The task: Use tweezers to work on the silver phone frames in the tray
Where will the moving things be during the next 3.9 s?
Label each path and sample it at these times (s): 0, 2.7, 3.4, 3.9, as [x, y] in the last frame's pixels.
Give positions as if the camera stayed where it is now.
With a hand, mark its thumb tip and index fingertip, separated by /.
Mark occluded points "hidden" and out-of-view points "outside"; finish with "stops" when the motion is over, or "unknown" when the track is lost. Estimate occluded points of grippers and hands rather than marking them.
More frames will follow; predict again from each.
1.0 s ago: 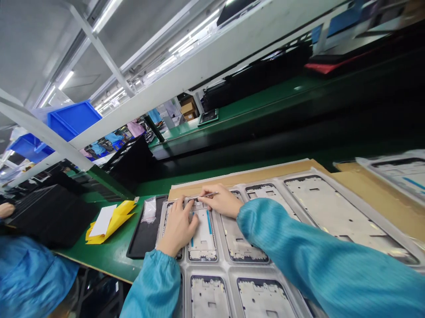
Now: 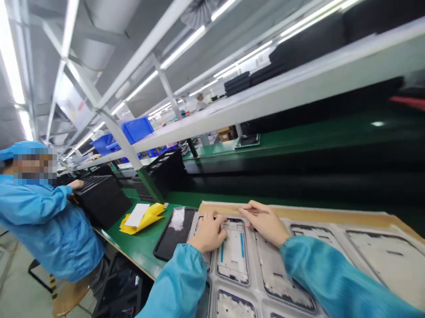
right hand: [238, 210]/[244, 215] [243, 203]/[253, 211] [235, 215]/[244, 216] [235, 213]/[242, 217]

